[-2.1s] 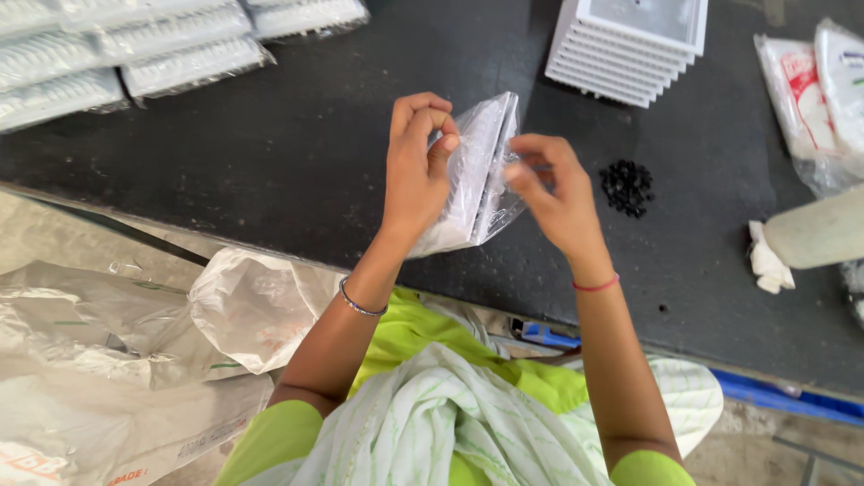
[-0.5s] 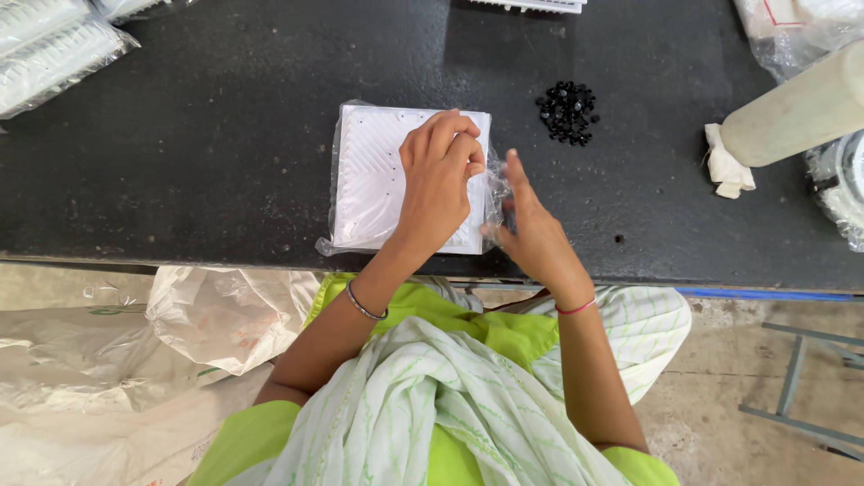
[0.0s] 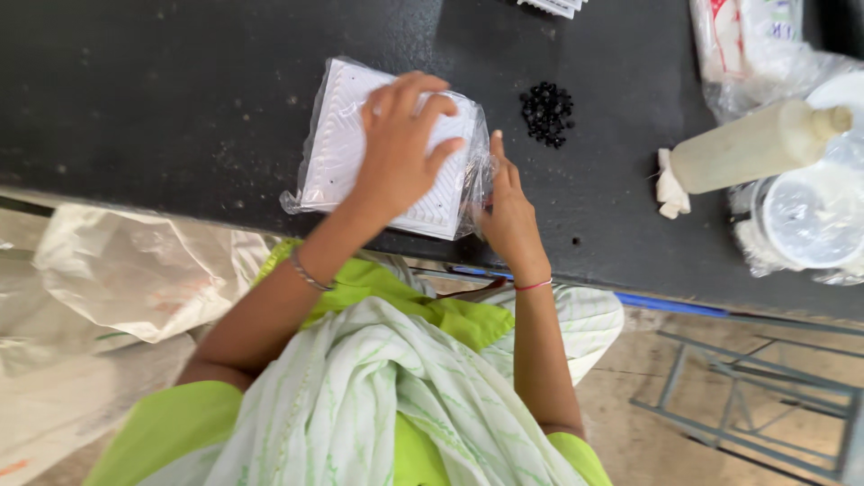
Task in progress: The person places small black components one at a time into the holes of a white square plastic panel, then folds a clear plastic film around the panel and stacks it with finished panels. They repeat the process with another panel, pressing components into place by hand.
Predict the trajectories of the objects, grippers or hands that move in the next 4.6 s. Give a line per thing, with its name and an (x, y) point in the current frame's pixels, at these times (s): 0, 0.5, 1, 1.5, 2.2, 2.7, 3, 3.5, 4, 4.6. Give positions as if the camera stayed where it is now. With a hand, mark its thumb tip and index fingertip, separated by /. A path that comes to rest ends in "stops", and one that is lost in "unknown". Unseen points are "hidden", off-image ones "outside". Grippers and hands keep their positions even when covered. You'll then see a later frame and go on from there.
white square ribbed plastic panel: (391, 151) (392, 145) (392, 145) (395, 146) (381, 127) (362, 114) (342, 106) (350, 106) (390, 117) (401, 121)
white square ribbed plastic panel: (391, 157) (389, 152) (389, 152) (392, 155) (377, 139) (357, 126) (335, 117) (344, 119) (386, 130) (395, 134)
clear plastic wrapper bag: (398, 154) (409, 155) (411, 162) (410, 161) (280, 124) (254, 105) (228, 100) (228, 100) (266, 89) (312, 98)
left hand: (458, 144)/(447, 118) (332, 118)/(322, 99) (258, 107)/(251, 94) (323, 97)/(319, 108) (172, 63)/(176, 75) (218, 82)/(177, 46) (388, 219)/(405, 196) (385, 213)/(382, 203) (282, 87)/(201, 13) (296, 95)/(290, 67)
right hand: (467, 205)/(496, 144) (488, 165)/(492, 147) (525, 166)/(526, 168) (467, 173)/(460, 170) (463, 144)/(460, 145) (443, 135)/(441, 136) (431, 131)/(429, 134) (433, 127)/(430, 130) (466, 137)/(463, 137) (484, 137)/(479, 137)

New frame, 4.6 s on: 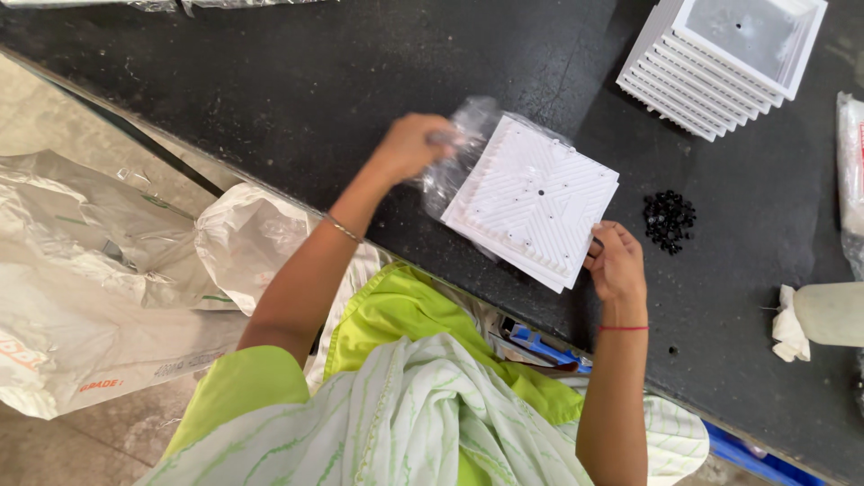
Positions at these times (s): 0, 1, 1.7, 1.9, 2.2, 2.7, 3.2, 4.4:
small open white plastic sack: (257, 243) (257, 243) (257, 243) (257, 243) (257, 213) (235, 200) (237, 208) (237, 208)
left hand: (448, 150)/(451, 128) (309, 239)/(300, 236) (243, 258)/(218, 256) (269, 282)/(259, 302) (276, 239)/(257, 231) (221, 216)/(206, 211) (196, 226)/(155, 235) (503, 135)/(505, 117)
right hand: (600, 226)/(594, 225) (619, 226)/(610, 227) (600, 229)/(595, 231) (600, 227)/(593, 228) (620, 229)/(614, 225) (640, 234)/(638, 230) (635, 245)/(634, 237) (575, 267)/(578, 251)

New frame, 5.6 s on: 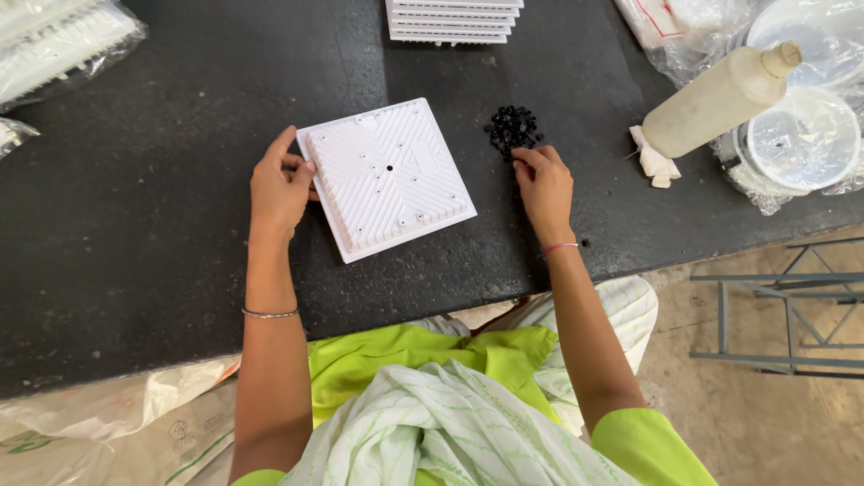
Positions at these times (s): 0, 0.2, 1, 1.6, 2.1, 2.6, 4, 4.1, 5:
white square ribbed plastic panel: (387, 174) (388, 173) (387, 173) (395, 169) (393, 171) (392, 170) (391, 171) (390, 172) (413, 170)
small black grommet: hidden hidden (506, 182) (469, 147) (392, 163) (391, 165) hidden hidden (416, 160)
left hand: (312, 164)/(294, 129) (312, 164)/(295, 129) (312, 163)/(294, 129) (320, 160)/(302, 126) (321, 160)/(302, 125) (322, 158)/(303, 125) (320, 163)/(302, 128) (319, 162)/(300, 128) (341, 146)/(327, 129)
right hand: (519, 162)/(517, 152) (516, 167)/(514, 159) (511, 181)/(514, 171) (472, 156)/(471, 143) (400, 167)/(390, 156) (399, 168)/(387, 155) (402, 170)/(363, 103) (398, 169)/(358, 100) (485, 151)/(473, 161)

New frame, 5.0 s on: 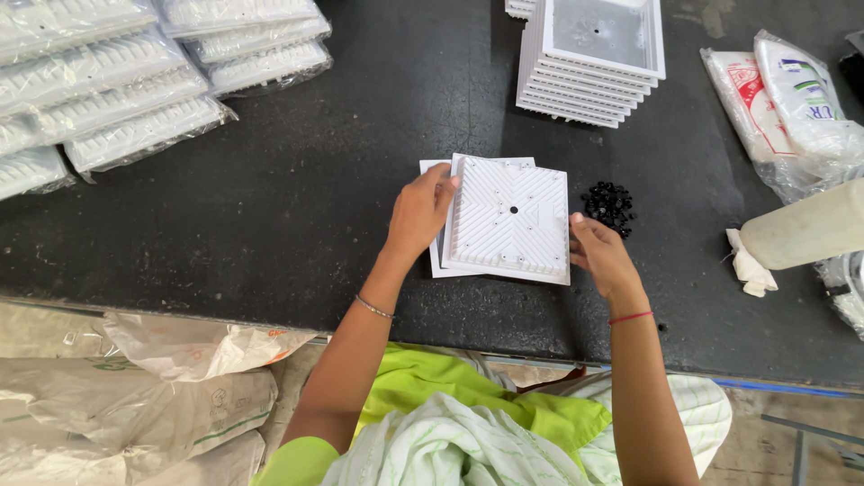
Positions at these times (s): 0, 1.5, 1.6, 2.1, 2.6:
white square ribbed plastic panel: (510, 216) (426, 159) stops
small black grommet: (513, 209) (427, 162) (424, 164) stops
left hand: (457, 181)/(447, 165) (312, 149)/(360, 106) (309, 146)/(360, 106) (335, 141)/(363, 106) (334, 142)/(361, 107)
right hand: (577, 216)/(562, 224) (486, 210)/(459, 200) (484, 214)/(459, 204) (503, 220)/(480, 179) (538, 234)/(551, 192)

